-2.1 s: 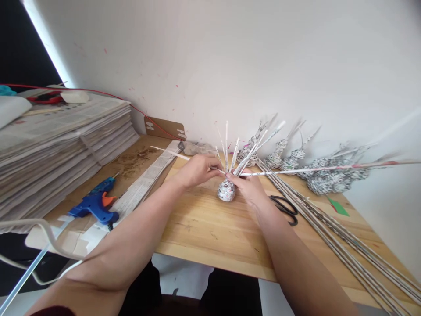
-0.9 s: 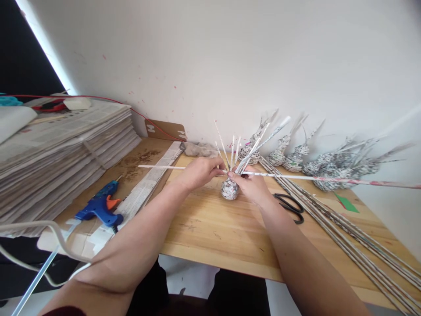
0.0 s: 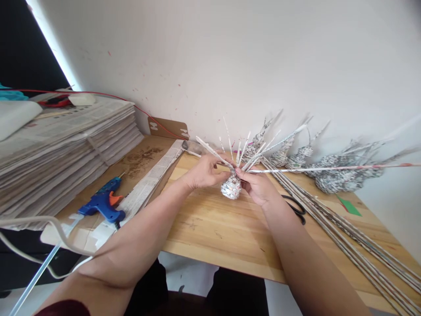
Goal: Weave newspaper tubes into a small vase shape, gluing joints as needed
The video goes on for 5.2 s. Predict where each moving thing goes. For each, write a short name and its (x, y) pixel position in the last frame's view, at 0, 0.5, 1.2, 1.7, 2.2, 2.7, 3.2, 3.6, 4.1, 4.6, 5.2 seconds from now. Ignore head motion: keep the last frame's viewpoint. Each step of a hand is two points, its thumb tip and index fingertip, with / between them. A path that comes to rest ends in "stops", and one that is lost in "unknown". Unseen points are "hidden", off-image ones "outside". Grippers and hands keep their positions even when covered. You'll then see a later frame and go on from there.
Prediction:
left hand: (231, 172)/(235, 168) (236, 169)/(231, 168) (234, 168)/(226, 168) (235, 169)/(226, 167) (232, 173)/(230, 170) (227, 172)/(226, 171) (230, 174)/(228, 174) (229, 176)/(231, 172) (231, 174)/(227, 174) (233, 176)/(226, 174) (236, 175)/(228, 170)

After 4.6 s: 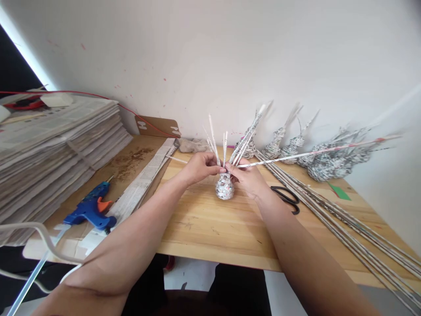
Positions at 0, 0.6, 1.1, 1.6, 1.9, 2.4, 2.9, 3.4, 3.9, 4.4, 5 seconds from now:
small woven newspaper vase with protruding tubes: (224, 185) (219, 181) (220, 181) (217, 179) (218, 180) stops
left hand: (227, 171)/(220, 170) (229, 170)/(221, 166) (230, 166)/(222, 165) (226, 165)/(220, 166) (226, 166)/(221, 166) (227, 167)/(222, 167) (227, 168)/(220, 165) (230, 169)/(222, 166) (227, 169)/(225, 170) (230, 168)/(228, 169) (228, 163)/(220, 162)

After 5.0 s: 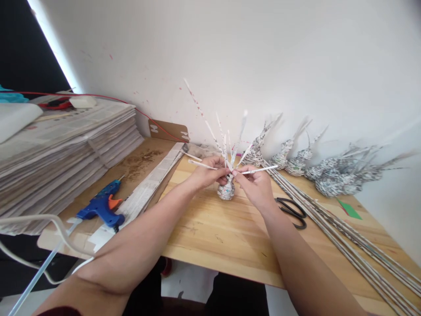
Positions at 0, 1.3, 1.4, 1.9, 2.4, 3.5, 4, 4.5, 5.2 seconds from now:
right hand: (233, 171)/(234, 175) (233, 172)/(235, 175) (234, 171)/(236, 175) (230, 172)/(236, 179) (235, 167)/(241, 176) (231, 177)/(233, 178) (232, 176)/(238, 179) (231, 180)/(237, 182) (235, 172)/(236, 166)

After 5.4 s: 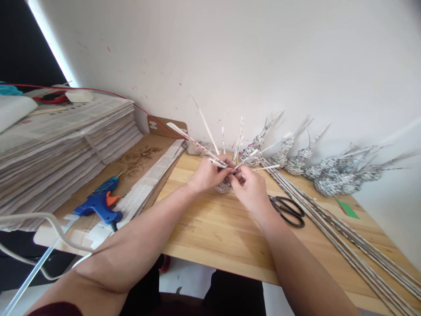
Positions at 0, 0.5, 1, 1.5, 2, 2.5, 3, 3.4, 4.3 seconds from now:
right hand: (229, 176)/(232, 178) (231, 173)/(232, 177) (229, 173)/(232, 176) (228, 173)/(232, 179) (229, 173)/(230, 180) (231, 171)/(233, 182) (231, 170)/(233, 180) (233, 167)/(233, 170) (233, 167)/(235, 171)

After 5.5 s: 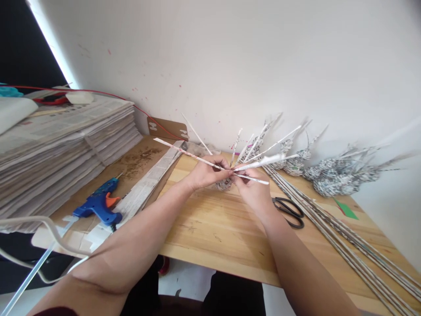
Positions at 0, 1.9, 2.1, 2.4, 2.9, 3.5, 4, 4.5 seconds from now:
left hand: (235, 174)/(229, 173) (213, 156)/(217, 145) (186, 136)/(175, 131) (210, 142)/(210, 142) (231, 169)/(229, 165) (225, 167)/(229, 167) (225, 167)/(227, 164) (226, 167)/(228, 167)
right hand: (232, 174)/(232, 172) (231, 172)/(229, 178) (231, 172)/(229, 178) (228, 174)/(227, 179) (226, 177)/(223, 177) (227, 175)/(224, 174) stops

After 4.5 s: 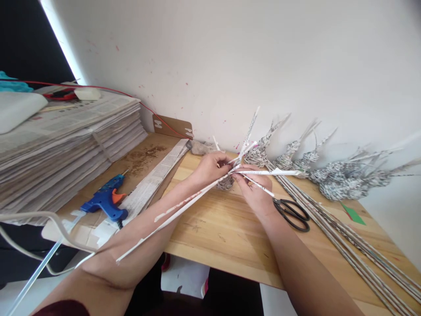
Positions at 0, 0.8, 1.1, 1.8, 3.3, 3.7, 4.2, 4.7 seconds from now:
right hand: (235, 174)/(231, 172) (233, 175)/(232, 173) (233, 175)/(231, 174) (236, 173)/(235, 172) (238, 171)/(239, 176) (238, 171)/(238, 174) (240, 168)/(237, 172) (242, 168)/(238, 174)

